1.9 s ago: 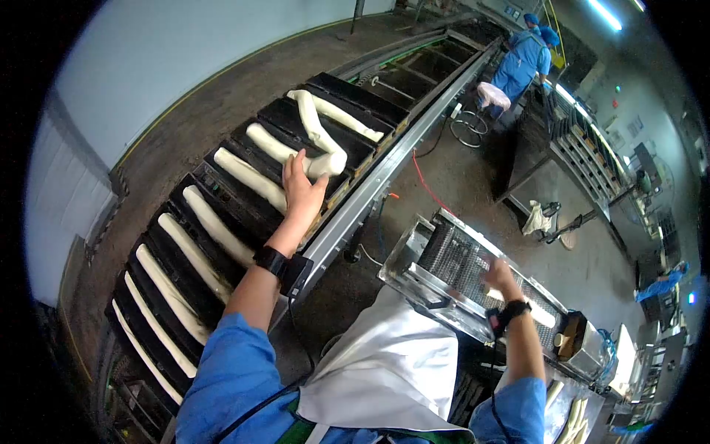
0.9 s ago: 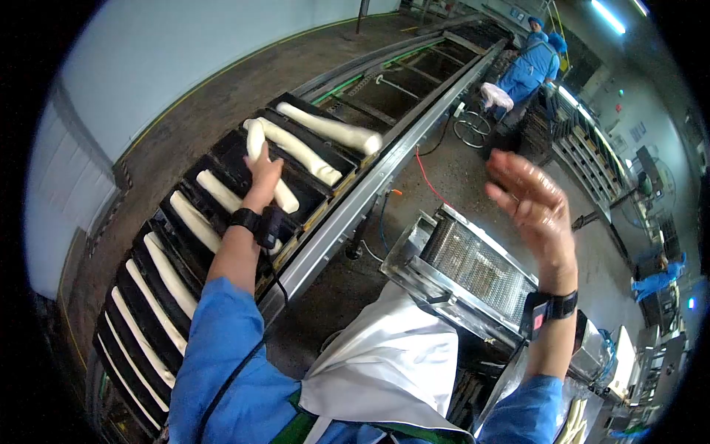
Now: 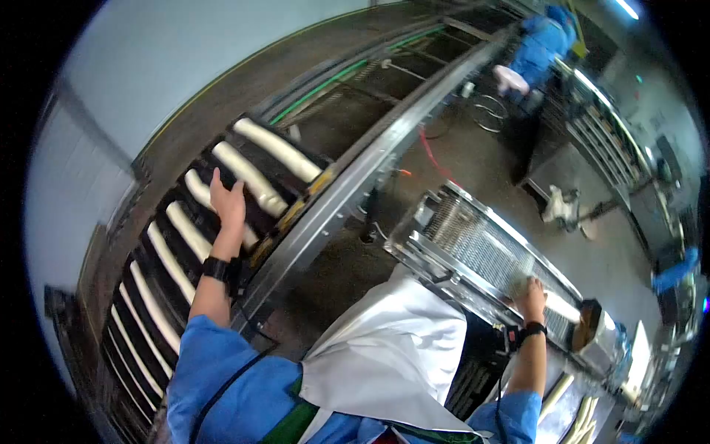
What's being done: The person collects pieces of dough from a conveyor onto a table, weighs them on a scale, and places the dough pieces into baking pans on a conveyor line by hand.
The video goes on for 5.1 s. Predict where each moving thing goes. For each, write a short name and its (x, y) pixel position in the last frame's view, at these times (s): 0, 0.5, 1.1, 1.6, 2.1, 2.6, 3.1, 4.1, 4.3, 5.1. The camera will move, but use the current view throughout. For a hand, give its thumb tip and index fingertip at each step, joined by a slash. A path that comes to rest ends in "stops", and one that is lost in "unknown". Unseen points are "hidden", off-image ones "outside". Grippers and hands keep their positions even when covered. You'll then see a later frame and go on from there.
dough log: (552, 302) (540, 392) outside stops
dough log: hidden hidden (567, 369) (567, 369) (567, 369) (567, 369) (548, 354) (529, 424) (527, 424) (533, 435)
dough log: hidden hidden hidden hidden hidden hidden (588, 429) (588, 429) (588, 429) (567, 378)
left hand: (240, 180)/(221, 171) (326, 231)/(344, 214) (327, 238)/(337, 218) (325, 240)/(335, 218) (325, 240)/(336, 219) (327, 243)/(338, 220) (326, 239)/(336, 219) (327, 241)/(338, 220) (326, 240)/(338, 219) (330, 245)/(339, 223)
right hand: (518, 294)/(527, 279) (523, 411)/(528, 410) (501, 406)/(520, 403) (509, 388)/(530, 386) (515, 375)/(535, 374) (517, 337)/(538, 330) (509, 346)/(524, 336) (511, 422)/(526, 431) (510, 423)/(526, 430) (506, 326)/(513, 315)

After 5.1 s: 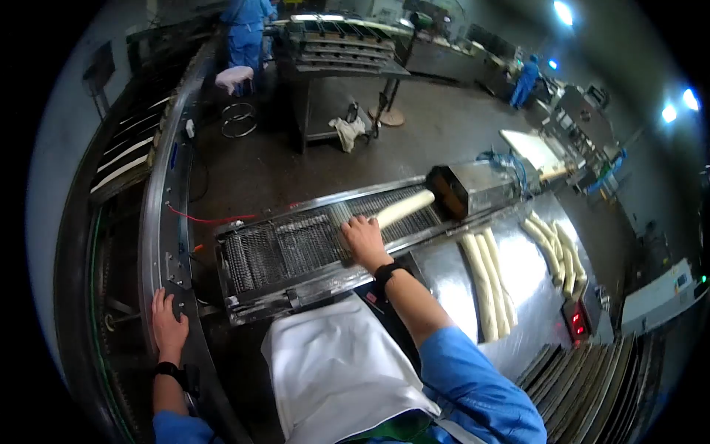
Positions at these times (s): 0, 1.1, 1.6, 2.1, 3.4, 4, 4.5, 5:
dough log: (494, 283) (494, 283) (494, 283) (494, 283) (499, 268) (487, 275) (476, 274) (251, 152)
dough log: (481, 286) (481, 286) (481, 286) (481, 286) (481, 269) (473, 274) (463, 275) (232, 190)
dough log: (394, 213) (477, 284) (473, 272) (470, 280) (461, 270) (454, 273) (447, 273) (184, 253)
dough log: hidden (414, 208) (414, 208) (414, 208) (359, 231) (297, 232) (95, 258) (109, 343)
left hand: (178, 317)/(169, 297) (176, 314)/(169, 295) (177, 315)/(170, 296) (179, 316)/(171, 298) (343, 259)/(336, 239) (270, 238)/(280, 240) (102, 237)/(111, 236) (155, 309)/(156, 297)
right hand: (354, 242)/(348, 230) (487, 309)/(498, 298) (480, 299)/(505, 278) (471, 334)/(499, 302) (463, 322)/(473, 292) (457, 325)/(466, 301) (446, 314)/(456, 296) (264, 137)/(257, 151)

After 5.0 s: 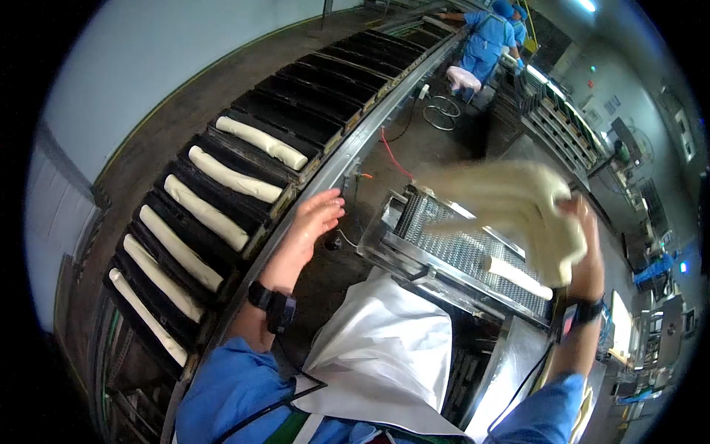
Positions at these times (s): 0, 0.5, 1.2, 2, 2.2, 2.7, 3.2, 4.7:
dough log: (532, 186) (316, 123) (316, 123) (316, 123) (317, 124) (303, 117) (301, 108) hidden
dough log: (524, 203) (277, 127) (277, 127) (277, 127) (277, 127) (277, 127) (277, 127) hidden
dough log: (515, 221) (278, 125) (254, 153) (260, 141) (260, 141) (260, 141) (260, 141) hidden
dough log: (518, 277) (509, 249) (482, 179) (329, 95) (329, 95) (329, 95) (335, 91) (400, 63)
dough log: hidden hidden hidden (532, 237) (534, 229) (511, 161) (342, 83) (339, 92)
left hand: (337, 200)/(337, 191) (304, 189)/(305, 182) (274, 162)/(265, 152) (302, 118)/(287, 105) (324, 103)/(307, 101) (296, 89)/(284, 83) (347, 103)/(328, 102) (358, 91)/(353, 96)
right hand: (579, 204)/(552, 197) (432, 160)/(431, 145) (483, 147)/(488, 146) (499, 215)/(501, 211) (513, 223)/(515, 215) (514, 133)/(513, 132) (496, 94)/(488, 85) (466, 81)/(451, 79)

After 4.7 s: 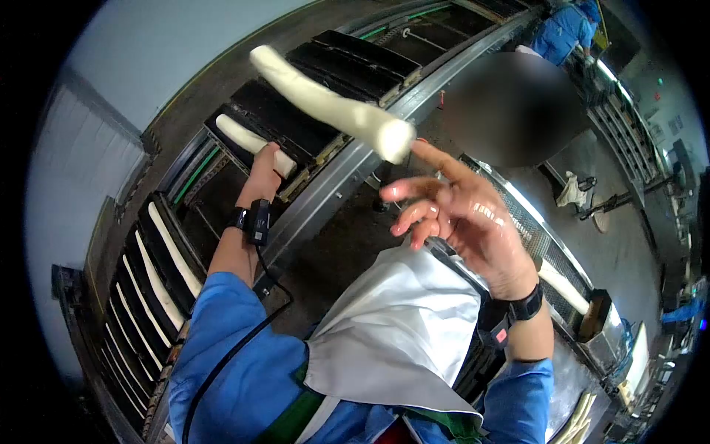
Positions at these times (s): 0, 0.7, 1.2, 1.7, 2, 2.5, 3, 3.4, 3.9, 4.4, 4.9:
dough log: (254, 144) (505, 258) (599, 391) hidden hidden hidden hidden hidden hidden hidden hidden
dough log: (331, 105) (266, 137) stops
dough log: (564, 286) (564, 286) (564, 286) (536, 219) (445, 156) (244, 126) (216, 161) (214, 154) stops
dough log: hidden hidden (572, 296) (572, 296) (572, 296) (572, 296) (550, 269) (524, 189) (291, 98) stops
dough log: hidden hidden hidden hidden hidden hidden hidden hidden (575, 286) (564, 293) (558, 174)
black multi-slot baking pan: (313, 105) (309, 121) (273, 129) (301, 125) (288, 101) (271, 94) (271, 94) (270, 114) (291, 101) (304, 102) (300, 94)
left hand: (276, 144)/(275, 148) (423, 257)/(450, 232) (228, 169)/(212, 169) (246, 160)/(242, 158) (270, 141)/(246, 153) (234, 129)/(243, 143) (233, 165)/(210, 161) (258, 184)/(225, 171) (268, 170)/(239, 160) (263, 158)/(241, 164) (276, 164)/(243, 149)
right hand: (452, 199)/(419, 159) (504, 266)/(502, 251) (594, 374)/(608, 373) (471, 210)/(475, 198) (461, 180)/(469, 171) (370, 167)/(365, 116) (533, 267)/(539, 255) (521, 187)/(526, 170) (498, 178)/(501, 145) (554, 292)/(560, 288) (577, 178)/(582, 163)

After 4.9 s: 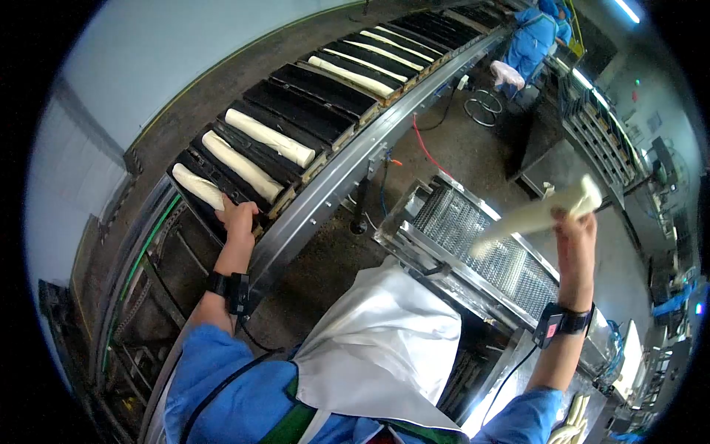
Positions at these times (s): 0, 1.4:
dough log: (536, 215) (220, 172)
black multi-slot baking pan: (273, 140) (197, 199)
left hand: (254, 209)/(221, 193) (216, 236)/(204, 217)
right hand: (555, 214)/(561, 195) (554, 316)/(558, 307)

